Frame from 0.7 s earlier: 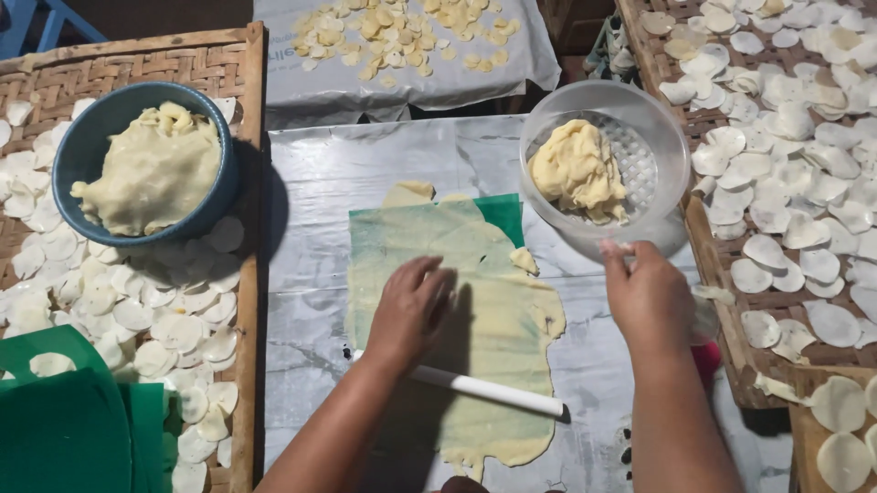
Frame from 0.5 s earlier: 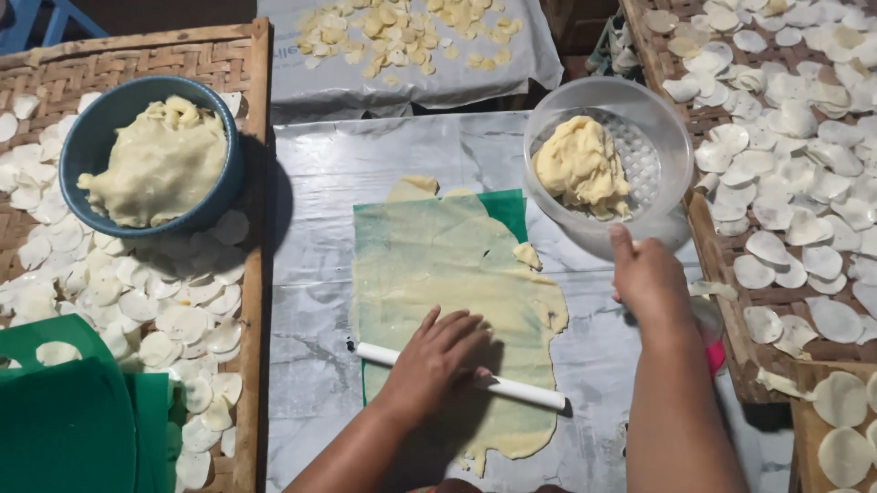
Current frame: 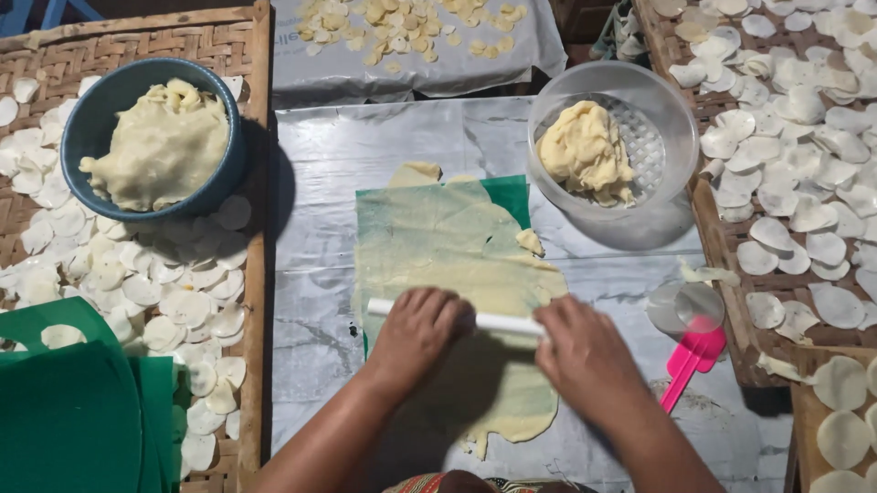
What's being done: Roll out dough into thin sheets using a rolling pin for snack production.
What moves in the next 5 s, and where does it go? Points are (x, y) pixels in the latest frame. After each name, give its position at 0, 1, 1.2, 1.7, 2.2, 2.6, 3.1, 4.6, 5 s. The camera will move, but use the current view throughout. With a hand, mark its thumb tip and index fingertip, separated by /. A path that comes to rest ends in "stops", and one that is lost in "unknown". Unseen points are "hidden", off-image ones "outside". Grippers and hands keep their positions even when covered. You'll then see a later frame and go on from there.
white rolling pin: (473, 320) (507, 263) (507, 270) (506, 271) (510, 298) (500, 329) (496, 327) (489, 277) (477, 249)
left hand: (456, 322)/(464, 308) (485, 272)/(473, 231) (479, 298)/(471, 256) (484, 282)/(475, 248) (476, 274)/(456, 235) (469, 344)/(446, 297) (454, 344)/(442, 300) (452, 287)/(434, 247) (467, 261)/(447, 224)
right hand: (545, 342)/(535, 322) (541, 311)/(565, 267) (542, 325)/(563, 283) (553, 313)/(566, 284) (532, 307)/(569, 268) (522, 374)/(561, 325) (532, 383)/(549, 332) (485, 332)/(512, 273) (474, 266)/(497, 227)

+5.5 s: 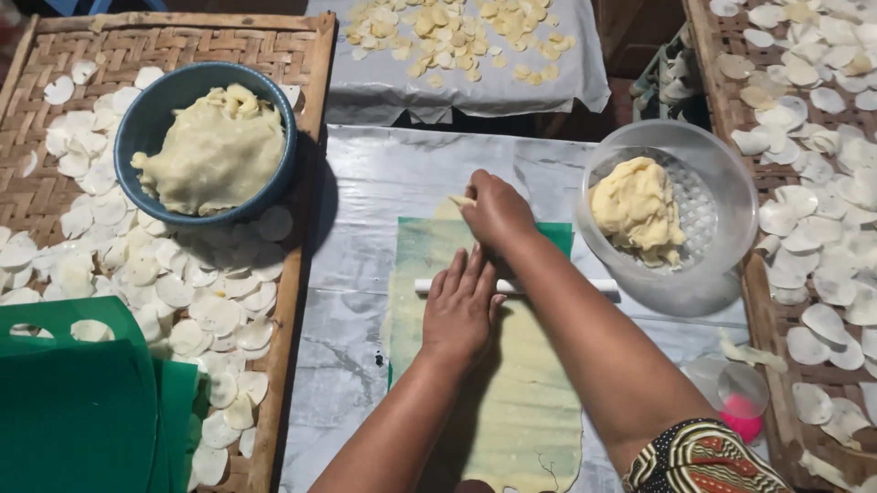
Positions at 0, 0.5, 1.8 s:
white rolling pin: (513, 286) (513, 288) (538, 259)
small scrap of dough: (459, 204) (534, 168) (559, 248)
left hand: (504, 299)/(493, 262) (498, 298)/(496, 260) (508, 250)/(517, 226)
right hand: (464, 204)/(471, 194) (536, 167)/(543, 158) (578, 290)/(589, 258)

